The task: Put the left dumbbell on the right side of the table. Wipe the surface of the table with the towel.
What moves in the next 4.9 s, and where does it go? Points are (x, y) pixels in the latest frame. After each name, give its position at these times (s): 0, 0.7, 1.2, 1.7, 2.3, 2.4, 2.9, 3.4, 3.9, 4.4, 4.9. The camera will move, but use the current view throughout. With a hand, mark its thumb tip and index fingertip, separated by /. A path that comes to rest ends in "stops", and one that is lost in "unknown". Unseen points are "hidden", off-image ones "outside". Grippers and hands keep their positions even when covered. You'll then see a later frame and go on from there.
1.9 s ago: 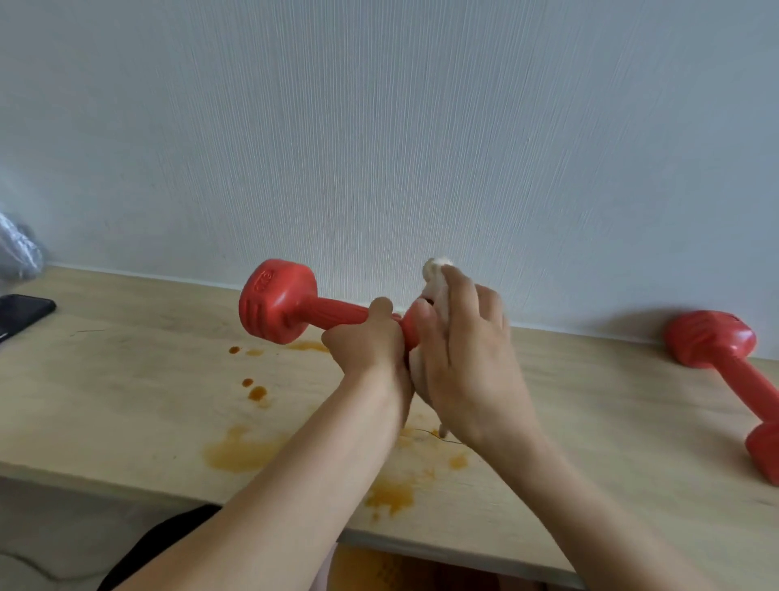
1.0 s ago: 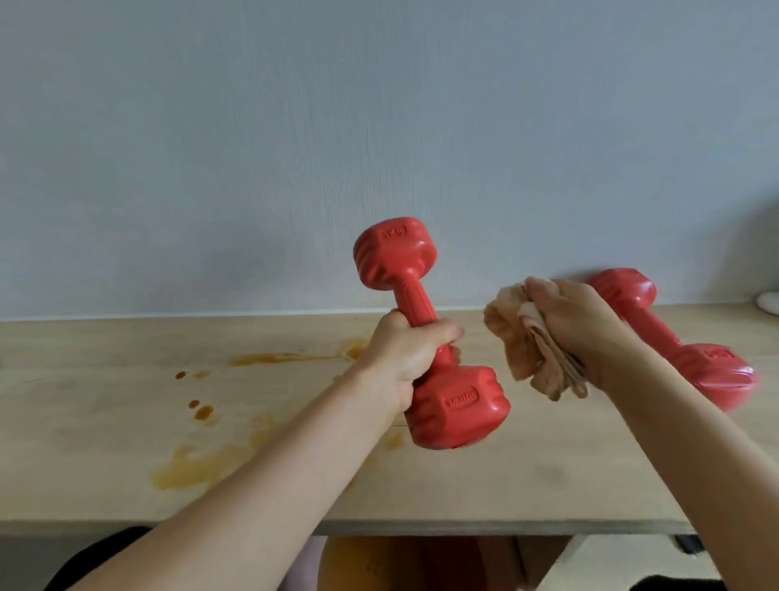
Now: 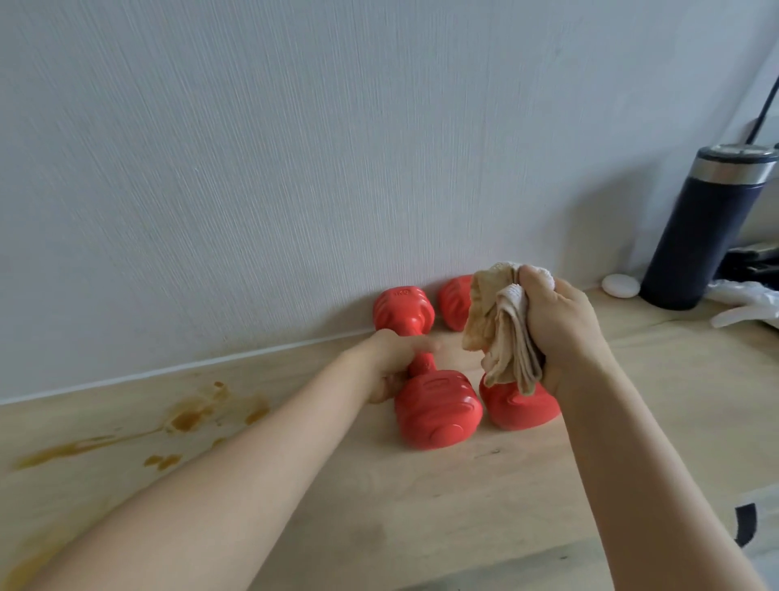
stained white towel: (503, 325) (384, 387) (274, 526) (254, 404) (123, 410) (157, 409) (144, 407) (70, 442) (59, 477) (122, 481) (194, 481)
left hand: (440, 353)/(434, 358) (299, 375)/(294, 390) (293, 480)/(306, 462) (277, 391)/(282, 357) (145, 401)/(137, 377) (184, 399)/(175, 367) (166, 398)/(167, 368) (78, 433)/(94, 392) (62, 471)/(94, 423) (132, 476)/(157, 427) (208, 468)/(215, 423)
right hand: (518, 271)/(487, 289) (368, 314)/(354, 341) (358, 459)/(350, 423) (322, 401)/(328, 390) (323, 400)/(330, 386) (322, 404)/(329, 388) (324, 403)/(331, 391) (294, 406)/(291, 383) (251, 404)/(262, 390) (258, 402)/(262, 389) (300, 423)/(296, 394)

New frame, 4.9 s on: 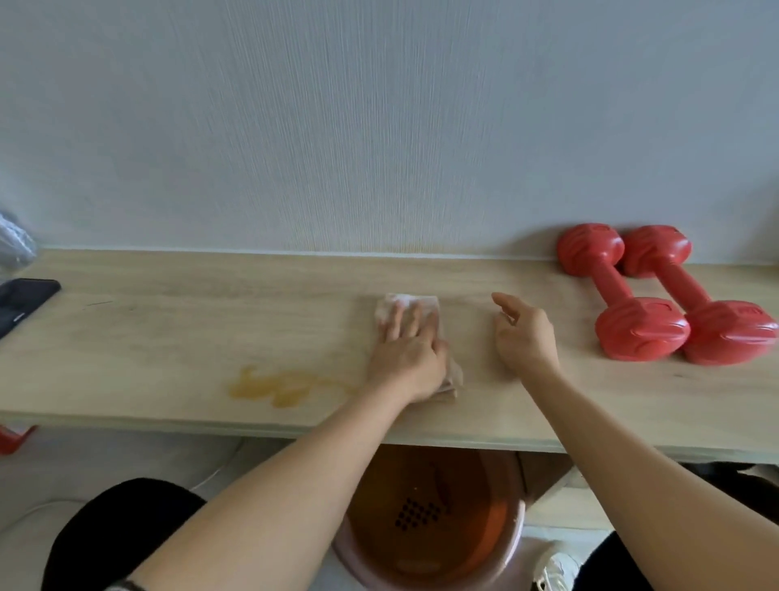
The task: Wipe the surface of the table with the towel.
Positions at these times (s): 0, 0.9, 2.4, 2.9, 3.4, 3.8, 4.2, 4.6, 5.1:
stained white towel: (415, 338) (348, 365) (290, 313) (247, 409) (281, 401) (296, 349) (388, 375) (328, 387) (352, 508)
left hand: (434, 330)/(427, 301) (279, 358)/(286, 345) (168, 357)/(178, 350) (172, 359)/(183, 344) (220, 374)/(231, 355) (219, 375)/(228, 353) (264, 380)/(279, 354) (259, 396)/(274, 373) (296, 436)/(305, 432)
right hand: (504, 315)/(495, 293) (314, 387)/(311, 343) (291, 323)/(271, 293) (271, 402)/(227, 422) (290, 408)/(247, 404) (278, 374)/(252, 351) (394, 413)/(377, 380) (326, 419)/(306, 386) (365, 497)/(328, 459)

